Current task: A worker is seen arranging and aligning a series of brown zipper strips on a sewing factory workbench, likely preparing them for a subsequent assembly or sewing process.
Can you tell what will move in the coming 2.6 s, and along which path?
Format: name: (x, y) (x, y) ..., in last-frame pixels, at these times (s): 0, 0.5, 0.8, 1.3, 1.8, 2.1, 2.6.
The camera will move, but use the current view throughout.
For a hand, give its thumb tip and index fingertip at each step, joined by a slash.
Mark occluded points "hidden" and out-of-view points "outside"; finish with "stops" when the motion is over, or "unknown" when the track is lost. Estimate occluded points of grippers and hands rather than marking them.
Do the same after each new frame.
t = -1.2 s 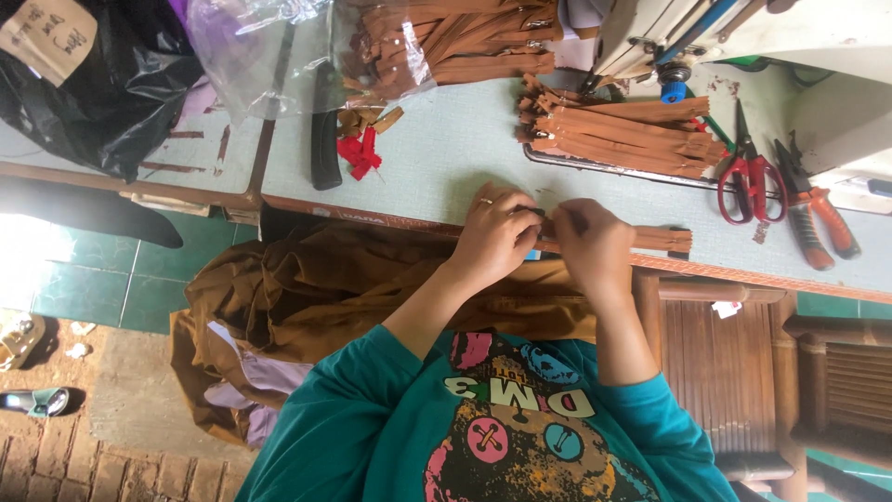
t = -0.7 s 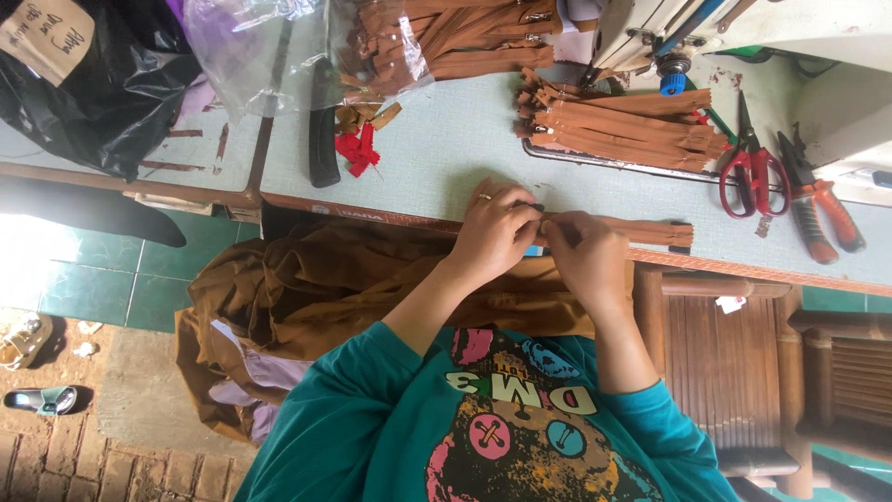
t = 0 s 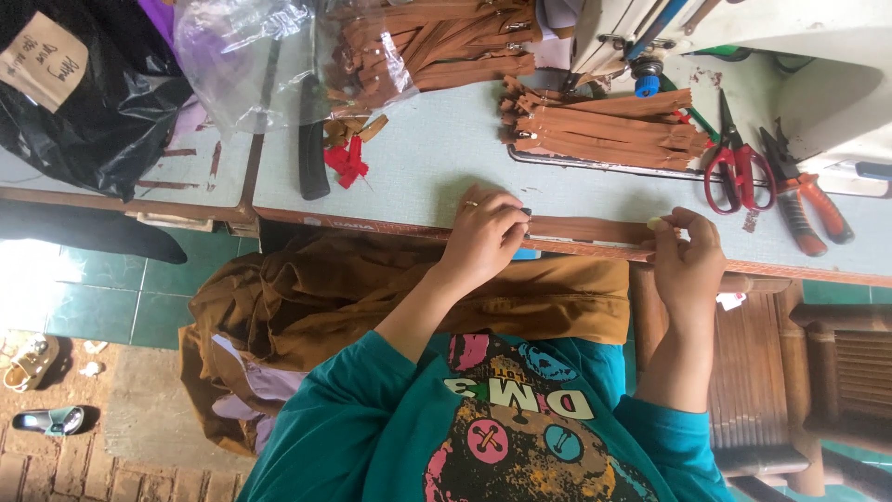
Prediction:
brown zipper strip: (591, 230) (586, 230) (601, 201) (605, 158) stops
small pale chalk piece: (656, 224) (651, 228) (674, 211) (644, 171) (638, 175) stops
left hand: (521, 225)/(523, 225) (524, 226)/(524, 226) (537, 192)/(540, 193) (455, 149)/(457, 129) (443, 48)/(449, 26) (446, 26)/outside (492, 39)/(490, 29)
right hand: (666, 228)/(666, 223) (660, 230)/(658, 226) (683, 209)/(677, 210) (655, 172)/(658, 179) (648, 177)/(650, 181) stops

